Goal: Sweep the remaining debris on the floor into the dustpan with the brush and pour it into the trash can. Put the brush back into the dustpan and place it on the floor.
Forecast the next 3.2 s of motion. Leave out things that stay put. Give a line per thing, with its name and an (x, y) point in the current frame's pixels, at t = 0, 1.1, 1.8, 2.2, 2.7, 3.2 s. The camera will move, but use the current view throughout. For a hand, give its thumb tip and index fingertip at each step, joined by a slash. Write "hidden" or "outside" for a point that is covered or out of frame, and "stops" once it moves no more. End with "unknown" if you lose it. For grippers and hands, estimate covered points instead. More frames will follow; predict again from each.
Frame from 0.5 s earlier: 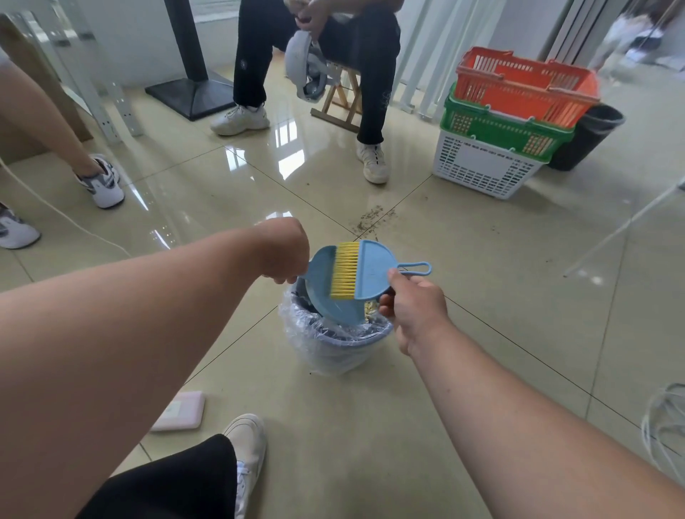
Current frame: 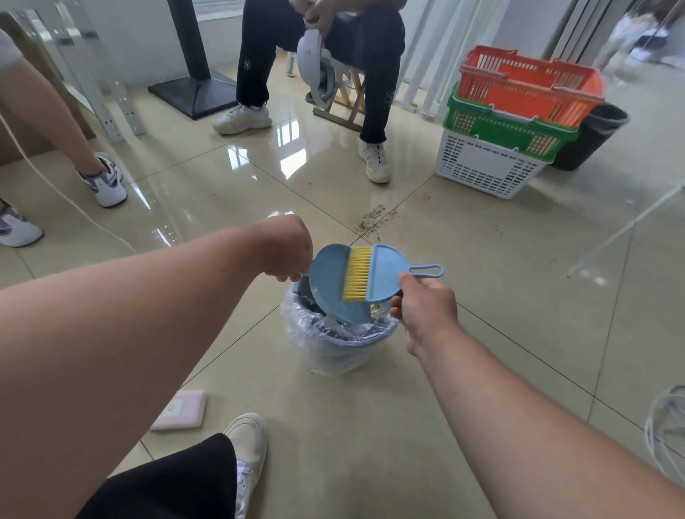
small blue dustpan: (338, 285) (641, 272) outside outside (577, 424) (482, 470)
blue hand brush with yellow bristles: (379, 273) outside outside outside (575, 424) (480, 470)
left hand: (300, 262)/(301, 275) (545, 302)/(571, 305) outside outside (550, 477)/(553, 471) (459, 503)/(463, 501)
right hand: (403, 278)/(396, 285) outside outside outside (570, 445)/(565, 455) (478, 496)/(468, 503)

